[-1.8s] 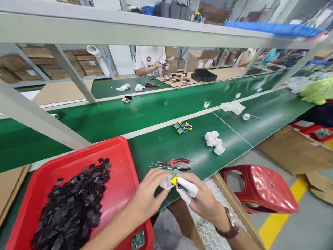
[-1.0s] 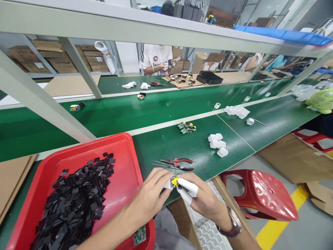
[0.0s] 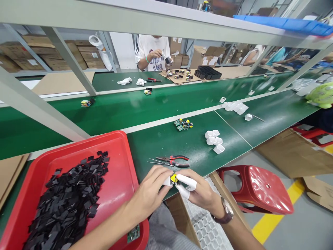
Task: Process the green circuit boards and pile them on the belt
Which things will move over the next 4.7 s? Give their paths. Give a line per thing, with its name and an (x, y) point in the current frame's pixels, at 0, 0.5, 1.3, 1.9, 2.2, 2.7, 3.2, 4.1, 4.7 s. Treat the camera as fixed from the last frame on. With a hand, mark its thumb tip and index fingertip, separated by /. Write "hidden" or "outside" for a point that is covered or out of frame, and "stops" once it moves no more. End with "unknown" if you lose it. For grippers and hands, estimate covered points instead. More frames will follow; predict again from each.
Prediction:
white plastic charger shell: (169, 181) (164, 178) (157, 185) (176, 176) (181, 171) (151, 126) (202, 95) stops
green circuit board with yellow transformer: (174, 179) (171, 178) (161, 183) (174, 174) (179, 170) (148, 124) (202, 93) stops
white plastic charger shell: (219, 149) (219, 149) (219, 149) (219, 149) (219, 149) (219, 149) (174, 150) (158, 164) (155, 175)
green circuit board with yellow transformer: hidden hidden hidden hidden hidden hidden hidden (177, 160) (169, 175)
left hand: (170, 184)/(177, 175) (168, 182)/(174, 174) (169, 186)/(175, 176) (171, 185)/(180, 184) (172, 182)/(180, 182) (152, 130)/(151, 128) (175, 154)/(180, 142) (158, 169)/(162, 157) (164, 182)/(164, 170)
right hand: (181, 187)/(177, 176) (182, 187)/(178, 177) (178, 188)/(173, 179) (175, 184)/(176, 169) (194, 167)/(192, 160) (213, 152)/(226, 143) (175, 151)/(176, 142) (185, 166)/(185, 152) (178, 182)/(175, 172)

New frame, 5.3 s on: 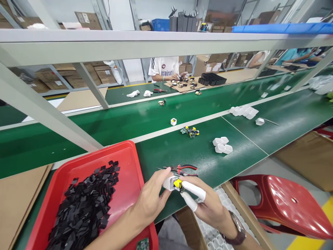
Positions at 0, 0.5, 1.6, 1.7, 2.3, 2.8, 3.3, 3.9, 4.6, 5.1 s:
white plastic charger shell: (170, 183) (173, 183) (177, 189) (179, 190) (185, 179) (140, 120) (160, 119) stops
green circuit board with yellow transformer: (178, 184) (180, 183) (179, 188) (179, 188) (184, 177) (140, 119) (160, 118) stops
white plastic charger shell: (227, 149) (227, 149) (227, 149) (227, 149) (227, 149) (228, 153) (166, 152) (160, 172) (165, 177) (170, 180)
green circuit board with yellow transformer: hidden hidden hidden hidden hidden hidden hidden (197, 151) (197, 157) (180, 177)
left hand: (169, 186)/(171, 169) (172, 187)/(176, 171) (175, 192)/(179, 180) (177, 194)/(182, 183) (184, 188)/(185, 191) (152, 119)/(151, 116) (172, 156)/(175, 150) (163, 176)/(164, 170) (165, 183)/(165, 166) (171, 187)/(174, 171)
right hand: (188, 194)/(184, 184) (189, 192)/(184, 182) (182, 195)/(177, 177) (180, 193)/(178, 175) (219, 163)/(221, 152) (228, 155)/(232, 148) (186, 141)/(184, 135) (199, 156)/(196, 151) (198, 163)/(195, 155) (186, 189)/(183, 176)

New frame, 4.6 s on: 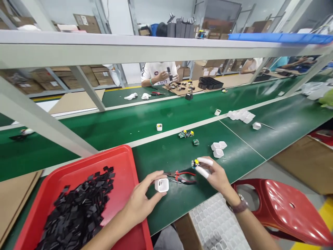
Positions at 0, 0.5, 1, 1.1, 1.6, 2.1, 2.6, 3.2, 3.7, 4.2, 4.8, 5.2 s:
white plastic charger shell: (162, 185) (168, 188) (167, 194) (167, 194) (168, 194) (178, 196) (179, 183) (137, 130) (167, 127) stops
green circuit board with yellow transformer: (196, 163) (179, 188) (175, 193) (175, 193) (175, 194) (180, 192) hidden hidden (167, 126) stops
white plastic charger shell: (219, 153) (219, 153) (219, 153) (219, 153) (219, 153) (219, 153) (219, 152) (181, 159) (173, 157) (171, 181) (178, 192) (172, 192)
green circuit board with yellow transformer: (196, 142) (196, 142) (196, 142) (196, 142) (196, 142) (196, 142) (196, 142) (196, 142) (200, 163) (207, 175) (190, 193) (189, 192)
left hand: (163, 190)/(163, 173) (169, 195)/(172, 178) (171, 197)/(174, 180) (170, 197)/(175, 181) (173, 200)/(176, 184) (175, 203)/(184, 198) (178, 184)/(179, 190) (149, 134)/(143, 128) (175, 159)/(181, 152) (172, 188)/(175, 172) (177, 196)/(183, 186) (177, 203)/(179, 186)
right hand: (197, 169)/(194, 161) (185, 198)/(182, 184) (184, 200)/(180, 187) (183, 200)/(180, 188) (182, 206)/(181, 181) (182, 203)/(180, 181) (223, 159)/(222, 152) (188, 157)/(186, 149) (196, 166)/(199, 158) (213, 181)/(210, 169) (196, 203)/(193, 188) (197, 204)/(195, 190)

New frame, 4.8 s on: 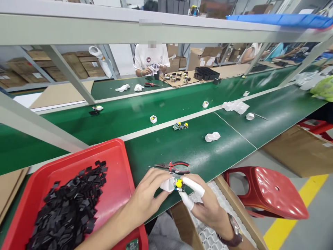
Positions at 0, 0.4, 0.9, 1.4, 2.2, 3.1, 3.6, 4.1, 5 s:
white plastic charger shell: (168, 184) (162, 184) (162, 186) (163, 186) (172, 183) (164, 111) stops
green circuit board with yellow transformer: (180, 185) (177, 184) (168, 184) (168, 183) (170, 181) (164, 110) stops
white plastic charger shell: (209, 138) (209, 138) (209, 138) (209, 138) (209, 138) (181, 148) (155, 156) (155, 162) (155, 176)
green circuit board with yellow transformer: hidden hidden hidden hidden hidden hidden hidden (187, 144) (200, 151)
green circuit board with yellow transformer: hidden hidden hidden hidden hidden hidden (176, 122) (182, 139) (182, 139)
green circuit board: (176, 127) (176, 127) (176, 127) (176, 127) (176, 127) (176, 127) (173, 123) (178, 147) (178, 147)
left hand: (168, 188)/(175, 178) (168, 195)/(170, 178) (166, 192)/(167, 171) (168, 192)/(171, 175) (169, 193)/(176, 194) (168, 152)/(166, 132) (161, 157)/(161, 149) unknown
right hand: (187, 193)/(184, 180) (188, 195)/(184, 182) (182, 196)/(177, 183) (180, 199)/(176, 184) (202, 161)/(203, 152) (185, 153)/(183, 142) (169, 128)/(170, 123) (188, 151)/(189, 138) (199, 154)/(200, 145)

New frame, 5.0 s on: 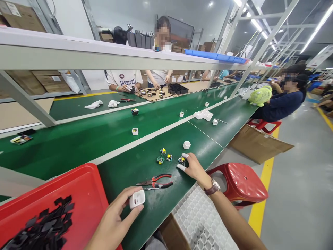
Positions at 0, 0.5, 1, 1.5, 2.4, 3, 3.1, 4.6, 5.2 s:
white plastic charger shell: (137, 199) (144, 198) (142, 205) (140, 209) (150, 213) (152, 204) (150, 193) (164, 125) (164, 125)
green circuit board with yellow transformer: (182, 161) (170, 180) (150, 202) (146, 205) (150, 211) (149, 203) hidden (164, 124) (164, 124)
white plastic charger shell: (187, 144) (187, 144) (187, 144) (187, 144) (187, 144) (187, 144) (185, 147) (142, 196) (141, 208)
green circuit board with yellow transformer: (169, 158) (169, 158) (169, 158) (169, 158) (169, 158) (169, 158) (169, 158) (167, 177) (152, 202)
left hand: (140, 204)/(140, 191) (146, 206)/(146, 188) (149, 211)/(149, 191) (148, 214)/(149, 193) (155, 218)/(160, 205) (156, 210)/(158, 216) (150, 190)/(152, 196) (147, 202)/(149, 188) (147, 210)/(152, 197)
right hand: (181, 165)/(181, 155) (176, 183)/(171, 173) (166, 210)/(157, 198) (164, 212)/(153, 201) (160, 219)/(154, 193) (187, 151)/(189, 141) (186, 146)/(187, 140) (173, 181)/(171, 171) (163, 209)/(154, 199)

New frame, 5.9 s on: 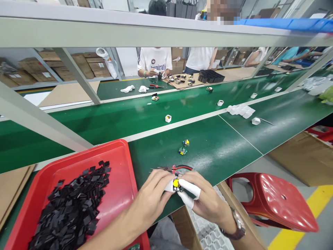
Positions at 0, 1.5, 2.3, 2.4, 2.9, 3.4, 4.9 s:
white plastic charger shell: (170, 185) (169, 184) (173, 186) (172, 187) (174, 193) (175, 190) (152, 186)
green circuit board with yellow transformer: (176, 184) (175, 183) (177, 185) (177, 186) (180, 194) (176, 188) (155, 184)
left hand: (171, 189)/(178, 180) (169, 186)/(175, 178) (172, 189)/(179, 180) (172, 190)/(180, 181) (174, 196)/(182, 188) (177, 196)/(181, 185) (153, 193)/(153, 181)
right hand: (184, 194)/(179, 182) (182, 192)/(178, 181) (181, 195)/(178, 182) (181, 197)/(179, 182) (185, 200)/(176, 182) (180, 195)/(177, 180) (185, 174)/(184, 172)

